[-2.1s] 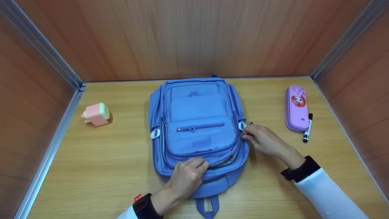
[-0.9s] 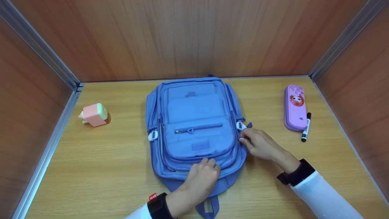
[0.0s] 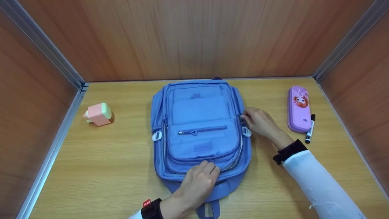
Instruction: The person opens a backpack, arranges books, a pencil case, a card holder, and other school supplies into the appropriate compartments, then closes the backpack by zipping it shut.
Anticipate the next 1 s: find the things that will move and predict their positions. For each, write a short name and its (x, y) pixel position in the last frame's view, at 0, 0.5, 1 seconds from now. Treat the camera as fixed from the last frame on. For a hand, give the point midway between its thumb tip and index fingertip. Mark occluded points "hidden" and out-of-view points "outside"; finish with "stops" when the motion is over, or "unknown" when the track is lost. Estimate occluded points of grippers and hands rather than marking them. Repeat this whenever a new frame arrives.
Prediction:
left hand: (214, 172) (196, 175) unknown

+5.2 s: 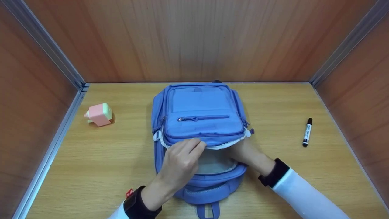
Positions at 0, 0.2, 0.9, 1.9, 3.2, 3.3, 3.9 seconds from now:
pink and mint pencil sharpener: (100, 114) (100, 114) (100, 114) (100, 114) (113, 107) (117, 106) hidden
left hand: (198, 146) (198, 146) (202, 160) (125, 112) (113, 107) (117, 106) unknown
right hand: (219, 137) (223, 150) (226, 154) (227, 148) stops

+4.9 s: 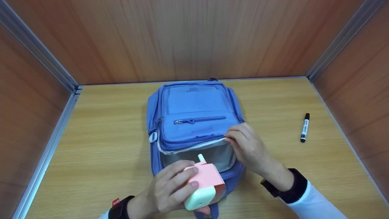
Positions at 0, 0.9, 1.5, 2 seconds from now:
pink and mint pencil sharpener: (203, 184) (194, 150) hidden hidden
left hand: (199, 197) (193, 145) (181, 147) unknown
right hand: (223, 138) (224, 142) (223, 148) unknown

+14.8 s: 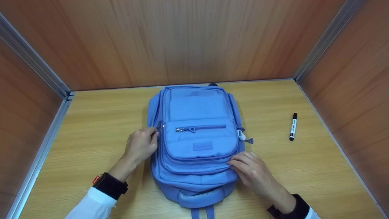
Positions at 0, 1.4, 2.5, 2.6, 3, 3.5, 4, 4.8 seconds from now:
left hand: (155, 135) (183, 174) (218, 178) (219, 177) (219, 178) (194, 159) (187, 161) (187, 160)
right hand: (227, 166) (224, 165) (222, 171) (220, 174) (218, 176) (220, 172) (237, 163) (242, 126)

